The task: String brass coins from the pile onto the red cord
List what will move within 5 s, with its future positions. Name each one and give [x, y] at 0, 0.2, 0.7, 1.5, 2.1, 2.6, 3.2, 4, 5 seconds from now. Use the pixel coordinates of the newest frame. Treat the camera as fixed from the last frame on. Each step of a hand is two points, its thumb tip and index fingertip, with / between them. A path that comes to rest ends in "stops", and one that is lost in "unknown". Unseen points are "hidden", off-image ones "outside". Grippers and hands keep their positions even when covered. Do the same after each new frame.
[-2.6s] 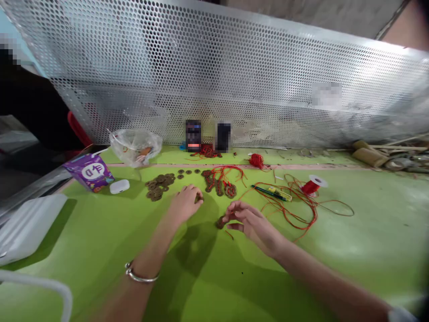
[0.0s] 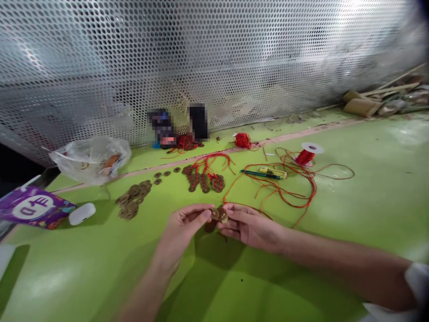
brass coin: [223, 216] [223, 217] [225, 214] [223, 219] [222, 219] [222, 217] [221, 221] [224, 219] [223, 225]
brass coin: hidden hidden hidden hidden hidden hidden [209, 214] [220, 218] hidden
left hand: [214, 212]/[213, 209] [212, 211]/[212, 208] [220, 222]/[226, 219] [222, 225]/[225, 213] [165, 197]/[165, 190] [133, 206]/[131, 207] [207, 214]/[205, 210] [218, 224]/[225, 209] [226, 233]/[228, 216]
right hand: [228, 212]/[224, 210] [228, 213]/[223, 211] [230, 211]/[226, 208] [228, 215]/[224, 212] [227, 218]/[225, 213] [227, 215]/[226, 211] [226, 222]/[224, 215] [228, 220]/[223, 214] [227, 226]/[222, 219]

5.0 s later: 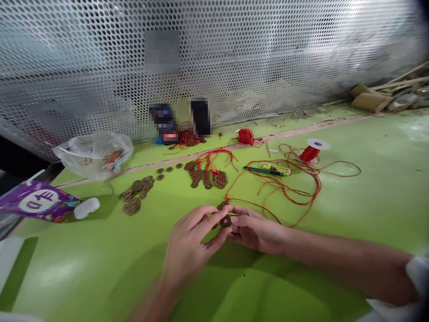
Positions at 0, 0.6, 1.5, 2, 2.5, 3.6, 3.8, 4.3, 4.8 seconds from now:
brass coin: hidden hidden [202, 204] [223, 219] hidden hidden hidden hidden hidden
brass coin: hidden hidden hidden hidden hidden hidden hidden [135, 209] [145, 197]
left hand: [229, 228]/[231, 212] [138, 200]/[137, 198] [202, 204]/[199, 200] [217, 218]/[218, 216] [223, 222]/[228, 216] [220, 226]/[221, 208] [145, 192]/[143, 186] [136, 201]/[131, 203] [148, 195]/[141, 197]

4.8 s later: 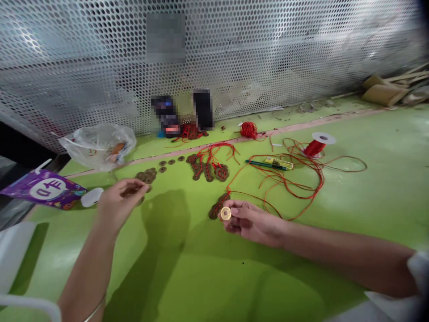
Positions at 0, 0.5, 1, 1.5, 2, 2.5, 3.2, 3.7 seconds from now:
brass coin: [226, 214] [226, 214] [227, 215] [225, 214] [225, 212] [227, 212] [227, 213] [185, 179]
brass coin: [147, 188] [220, 210] [224, 213] hidden hidden hidden hidden hidden
left hand: [150, 186]/[144, 187] [215, 206]/[215, 206] [226, 217]/[229, 206] [230, 222]/[230, 205] [226, 220]/[228, 208] [225, 220]/[230, 207] [225, 220]/[229, 213] [188, 182]/[186, 178]

